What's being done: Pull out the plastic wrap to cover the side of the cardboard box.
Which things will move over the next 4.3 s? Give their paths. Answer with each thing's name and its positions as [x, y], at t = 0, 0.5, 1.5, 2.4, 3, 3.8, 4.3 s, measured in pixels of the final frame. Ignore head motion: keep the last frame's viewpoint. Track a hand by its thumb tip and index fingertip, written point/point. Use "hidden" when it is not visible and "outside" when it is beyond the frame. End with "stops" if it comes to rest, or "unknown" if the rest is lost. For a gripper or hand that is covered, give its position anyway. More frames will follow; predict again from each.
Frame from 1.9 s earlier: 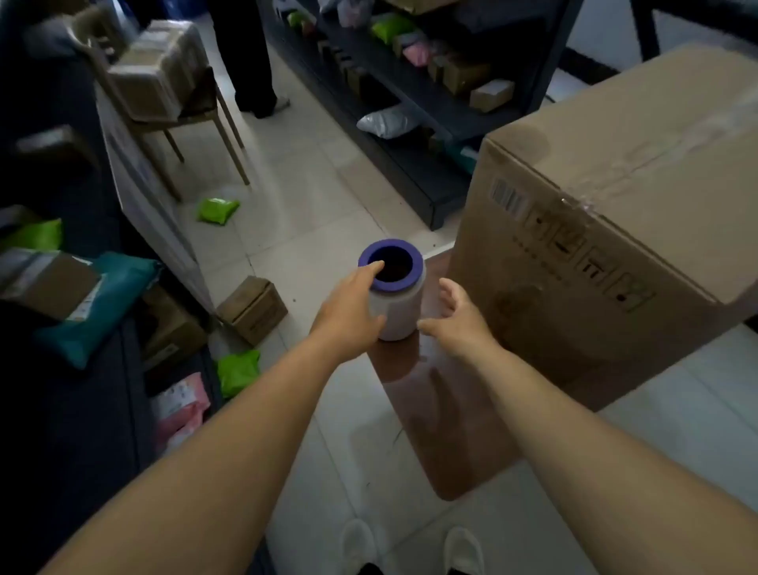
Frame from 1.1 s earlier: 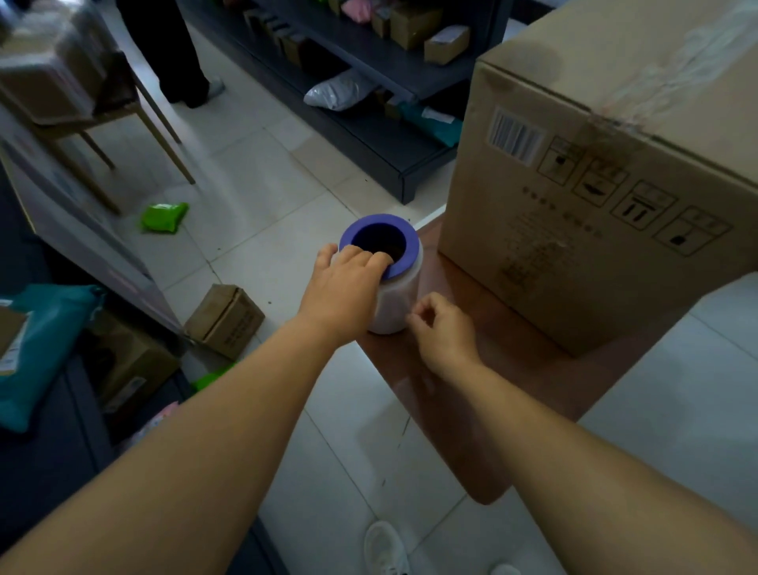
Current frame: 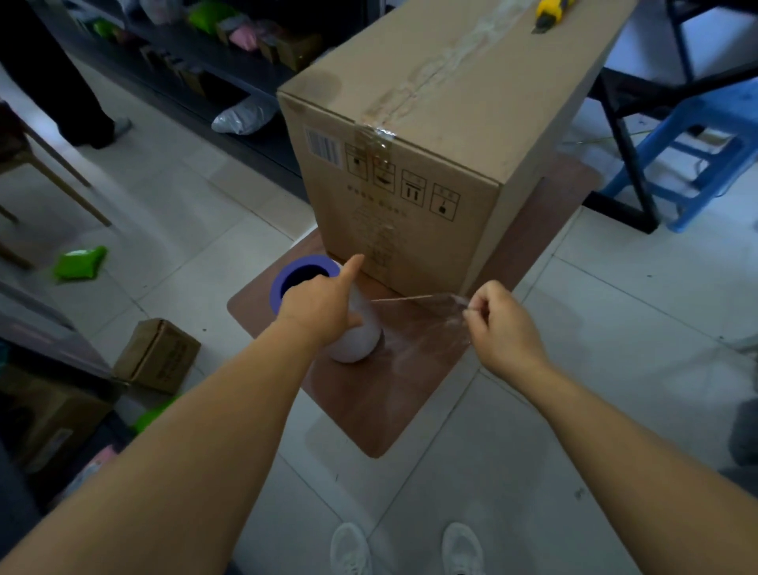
plastic wrap roll with purple cap: [330, 311] [360, 307] [273, 235] [264, 203] [267, 193] [278, 182] [279, 186]
left hand: [361, 312]/[356, 245] [392, 319]/[398, 259] [302, 221]/[311, 192] [296, 193]/[306, 164] [307, 190]/[312, 154] [314, 172]/[319, 141] [316, 177]/[320, 146]
right hand: [469, 306]/[473, 310] [508, 287]/[510, 289] [523, 240]/[529, 243] [512, 234]/[490, 217] [515, 229]/[493, 204] [525, 203]/[528, 185] [519, 196]/[518, 190]

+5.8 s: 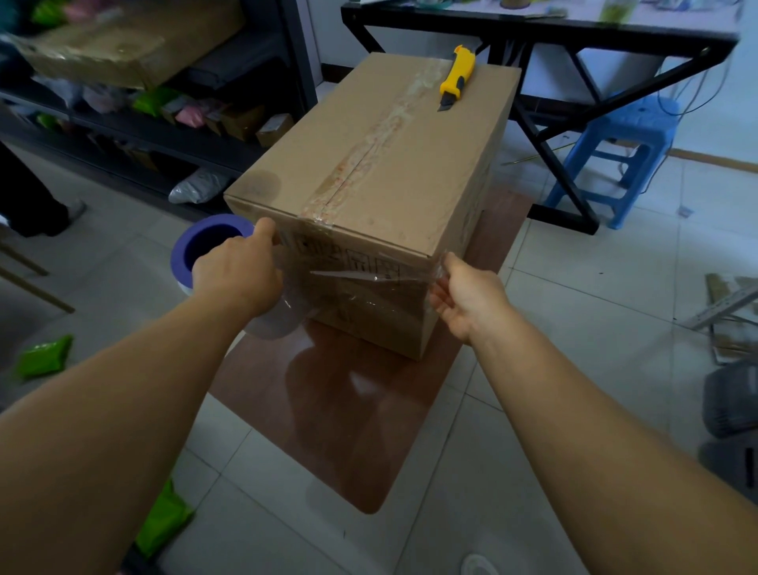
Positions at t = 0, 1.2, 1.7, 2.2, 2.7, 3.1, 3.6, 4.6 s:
plastic wrap roll with purple cap: [239, 279] [239, 273] [238, 272] [238, 273] [237, 276] [254, 278] [245, 279] [215, 254]
left hand: [272, 263]/[269, 236] [274, 256]/[272, 228] [274, 256]/[269, 227] [273, 252]/[276, 234] [275, 256]/[280, 243] [280, 256]/[283, 227] [272, 268]/[253, 217] [217, 246]/[177, 232]
right hand: [442, 252]/[435, 265] [463, 234]/[453, 247] [448, 249]/[430, 268] [454, 230]/[427, 247] [319, 308]/[321, 321] [311, 297]/[290, 305] [308, 330]/[281, 318] [279, 301]/[252, 287]

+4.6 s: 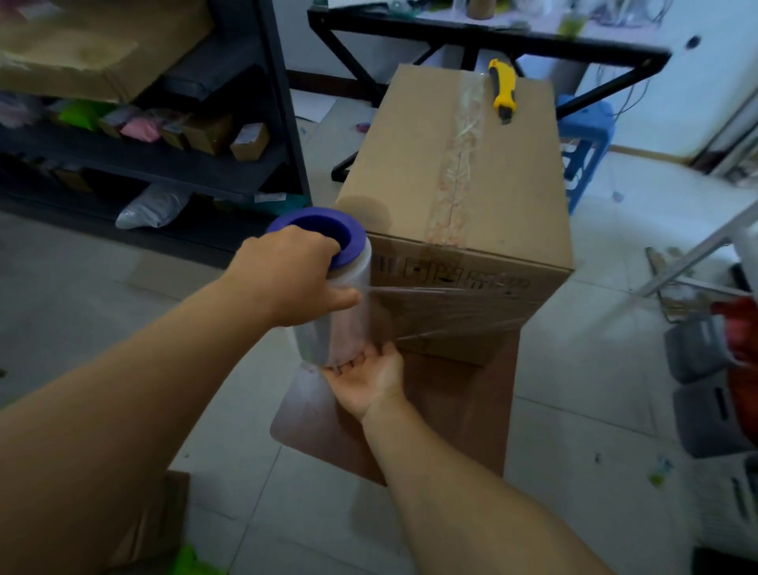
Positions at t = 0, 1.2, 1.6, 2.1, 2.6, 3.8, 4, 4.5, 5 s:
plastic wrap roll with purple cap: [328, 293] [291, 267] [271, 254] [267, 226] [286, 222] [298, 212] [299, 203] [273, 179] [282, 183]
left hand: [365, 287]/[325, 277] [292, 285]/[268, 251] [275, 268]/[249, 237] [285, 227]/[250, 199] [298, 220]/[268, 193] [273, 214]/[275, 179] [277, 201]/[279, 171] [285, 197]/[272, 169] [286, 201]/[282, 175]
right hand: [379, 331]/[346, 321] [341, 317]/[310, 298] [317, 294]/[292, 281] [310, 262]/[287, 250] [318, 272]/[306, 252] [314, 272]/[313, 252] [313, 265]/[311, 242] [323, 284]/[334, 283] [402, 260]/[420, 271]

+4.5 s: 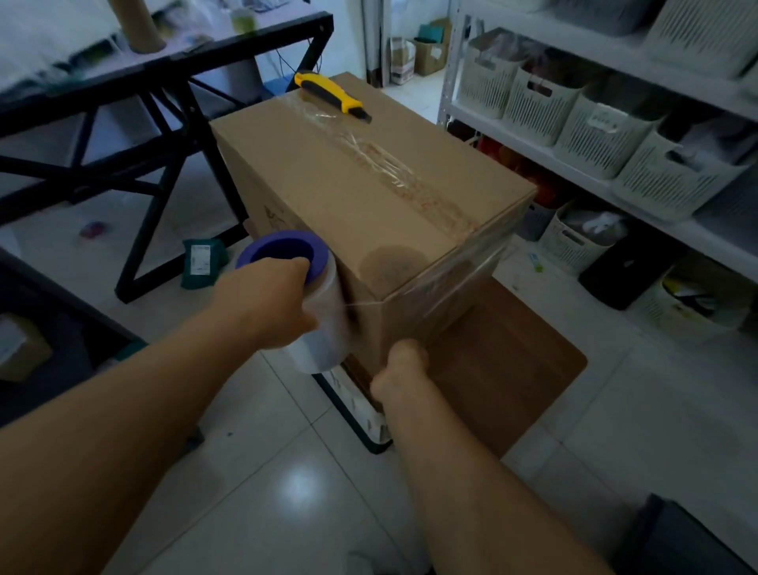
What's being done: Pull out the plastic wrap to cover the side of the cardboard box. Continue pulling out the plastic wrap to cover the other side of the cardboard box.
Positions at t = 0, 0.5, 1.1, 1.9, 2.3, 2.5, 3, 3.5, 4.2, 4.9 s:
plastic wrap roll with purple cap: [301, 305] [309, 301] [318, 304] [317, 300] [304, 302] [305, 306] [304, 313] [306, 317] [291, 306] [283, 303]
left hand: [321, 310]/[299, 295] [326, 312]/[305, 293] [332, 316]/[312, 295] [330, 309]/[314, 290] [321, 311]/[301, 284] [323, 316]/[301, 290] [317, 323]/[295, 304] [323, 324]/[301, 306] [314, 311]/[291, 289] [314, 299]/[288, 278]
right hand: [397, 347]/[386, 341] [468, 258]/[466, 258] [496, 235]/[495, 239] [497, 224]/[494, 228] [486, 232]/[480, 233] [475, 243]/[475, 244] [479, 230]/[477, 228] [519, 221]/[513, 212] [425, 199]/[415, 197] [349, 317]/[333, 331]

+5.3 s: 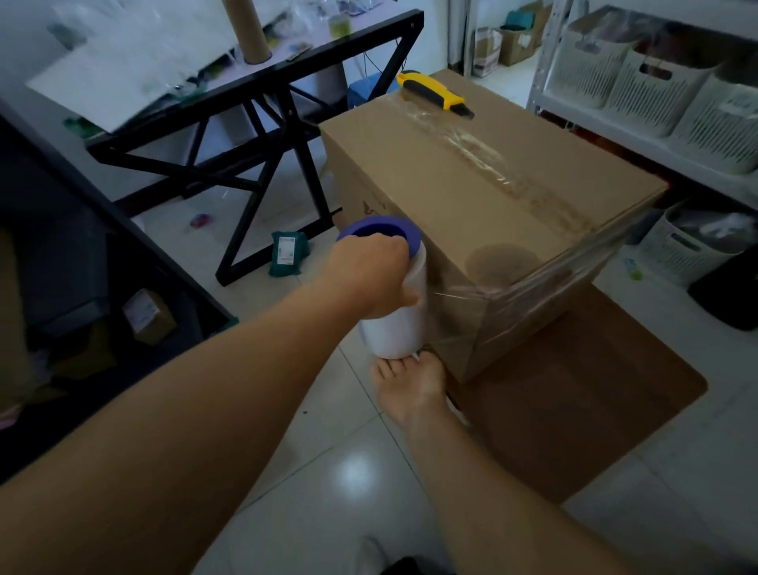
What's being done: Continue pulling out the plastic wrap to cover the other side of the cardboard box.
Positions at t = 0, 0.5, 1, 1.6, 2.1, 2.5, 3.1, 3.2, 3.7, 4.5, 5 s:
plastic wrap roll with purple cap: [386, 290] [378, 260] [350, 232] [329, 200] [306, 171] [305, 163] [290, 147] [291, 143] [300, 134] [328, 132] [338, 134]
left hand: [423, 285]/[393, 265] [386, 280]/[372, 237] [352, 234]/[341, 195] [325, 199]/[312, 160] [299, 167]/[292, 129] [294, 158]/[287, 124] [281, 141]/[273, 107] [283, 136]/[271, 100] [290, 127]/[290, 96] [316, 123]/[319, 94] [329, 121]/[347, 102]
right hand: [409, 348]/[387, 338] [400, 325]/[385, 307] [371, 288]/[358, 270] [345, 251]/[335, 236] [324, 223]/[318, 204] [323, 211]/[317, 198] [312, 200]/[301, 181] [310, 192]/[301, 176] [310, 179]/[308, 167] [334, 177]/[333, 167] [335, 171]/[341, 167]

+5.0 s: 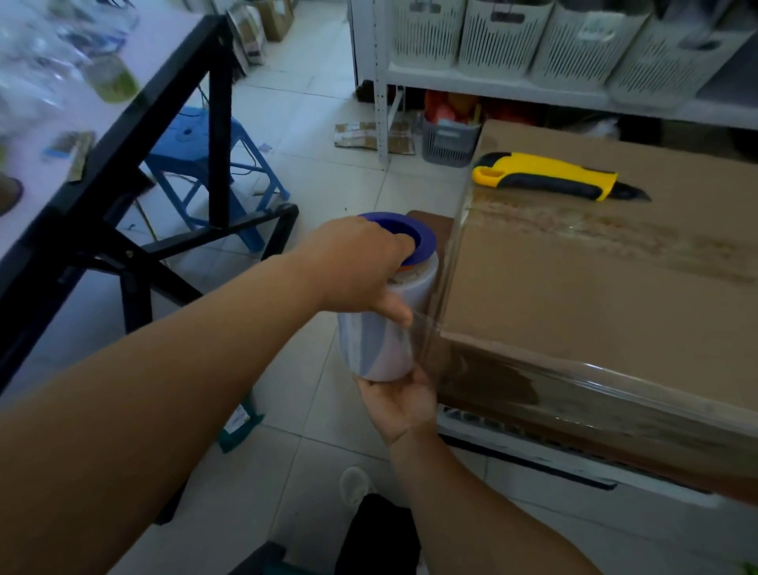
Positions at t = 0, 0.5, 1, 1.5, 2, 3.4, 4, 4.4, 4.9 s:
plastic wrap roll with purple cap: [385, 300] [406, 273] [414, 249] [398, 187] [419, 194] [455, 123] [479, 106] [503, 105] [526, 115]
left hand: [418, 313]/[396, 254] [411, 297]/[412, 237] [399, 264]/[420, 217] [387, 216]/[412, 170] [395, 184]/[428, 149] [431, 101]/[458, 65] [457, 81]/[490, 47] [486, 80]/[517, 45] [504, 85]/[539, 56]
right hand: [402, 349]/[383, 329] [410, 321]/[395, 302] [402, 305]/[403, 282] unknown

